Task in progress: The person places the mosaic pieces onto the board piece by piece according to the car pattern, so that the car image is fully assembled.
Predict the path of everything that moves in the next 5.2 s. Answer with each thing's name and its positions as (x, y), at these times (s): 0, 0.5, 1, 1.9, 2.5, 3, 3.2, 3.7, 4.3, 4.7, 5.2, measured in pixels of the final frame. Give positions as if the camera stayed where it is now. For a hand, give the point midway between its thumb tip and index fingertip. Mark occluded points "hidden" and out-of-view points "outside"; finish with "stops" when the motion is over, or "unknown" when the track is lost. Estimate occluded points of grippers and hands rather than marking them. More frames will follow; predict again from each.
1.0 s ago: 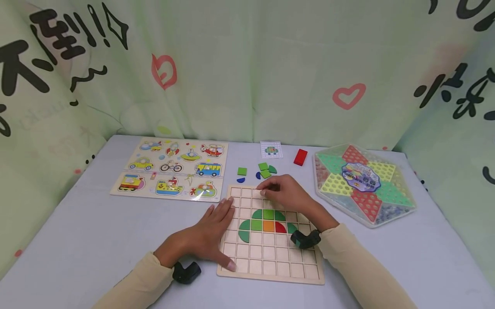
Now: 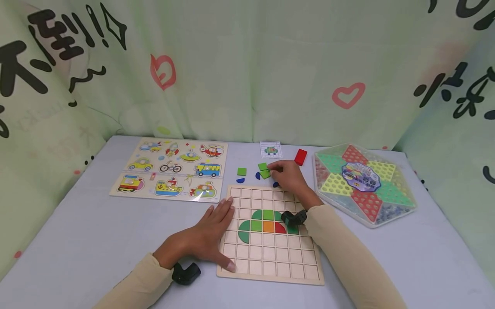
light green square tile: (265, 174) (264, 174) (264, 174) (268, 174) (268, 184) (265, 201) (263, 206) (257, 224) (255, 237) stops
right hand: (275, 169) (269, 171) (269, 173) (274, 172) (274, 182) (270, 198) (267, 203) (263, 220) (260, 233) (259, 234) (258, 229)

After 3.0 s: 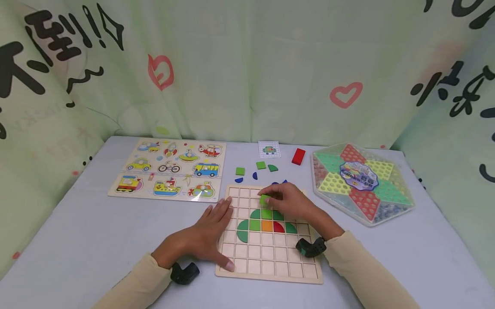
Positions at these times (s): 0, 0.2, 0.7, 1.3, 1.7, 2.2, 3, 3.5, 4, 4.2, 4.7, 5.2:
light green square tile: (264, 201) (262, 205) (255, 223) (253, 236) stops
right hand: (269, 197) (266, 202) (261, 219) (258, 232) (258, 234) (256, 228) (267, 179) (270, 164) (269, 159) (268, 160) (266, 164) (267, 165)

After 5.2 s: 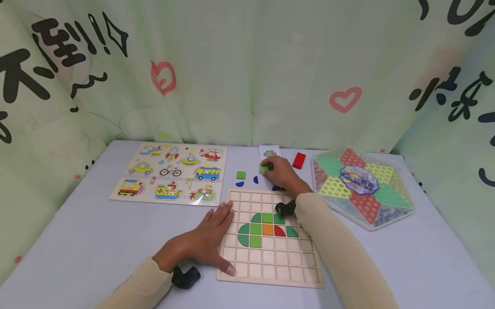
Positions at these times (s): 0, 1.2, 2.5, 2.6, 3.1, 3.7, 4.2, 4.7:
light green square tile: (264, 169) (270, 174) (267, 205) (267, 208) (268, 216) (268, 233) (267, 241) (268, 242)
right hand: (268, 169) (275, 171) (272, 202) (272, 205) (273, 214) (273, 229) (271, 236) (271, 238)

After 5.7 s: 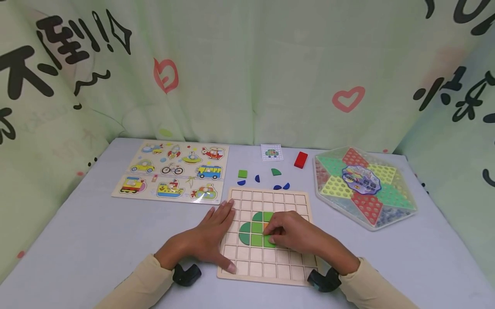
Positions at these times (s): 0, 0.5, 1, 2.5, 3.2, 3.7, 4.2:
right hand: (272, 237) (270, 229) (262, 205) (251, 168) (248, 172) stops

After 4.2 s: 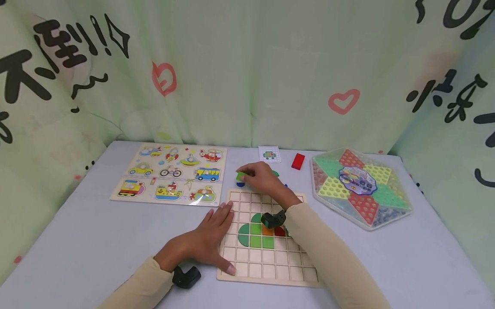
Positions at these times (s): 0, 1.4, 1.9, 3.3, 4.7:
light green square tile: (241, 177) (262, 195) (269, 202) (279, 239) (281, 243)
right hand: (246, 174) (267, 194) (273, 200) (284, 234) (287, 222)

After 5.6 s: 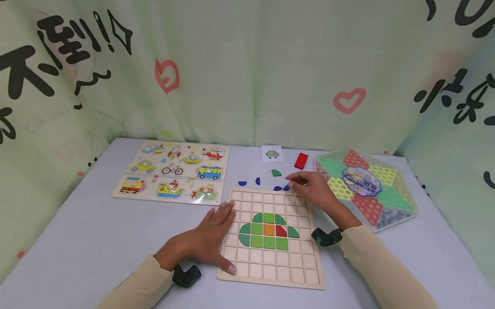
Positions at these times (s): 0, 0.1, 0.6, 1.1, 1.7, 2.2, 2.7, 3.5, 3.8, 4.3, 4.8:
dark green quarter-circle tile: (276, 173) (276, 173) (276, 173) (275, 172) (276, 172) (284, 168) (291, 169) (298, 179) (296, 183) (293, 188) (293, 201)
right hand: (294, 182) (292, 179) (288, 167) (283, 170) (281, 173) (288, 168) (296, 167) (301, 174) (299, 180) (297, 186) (297, 198)

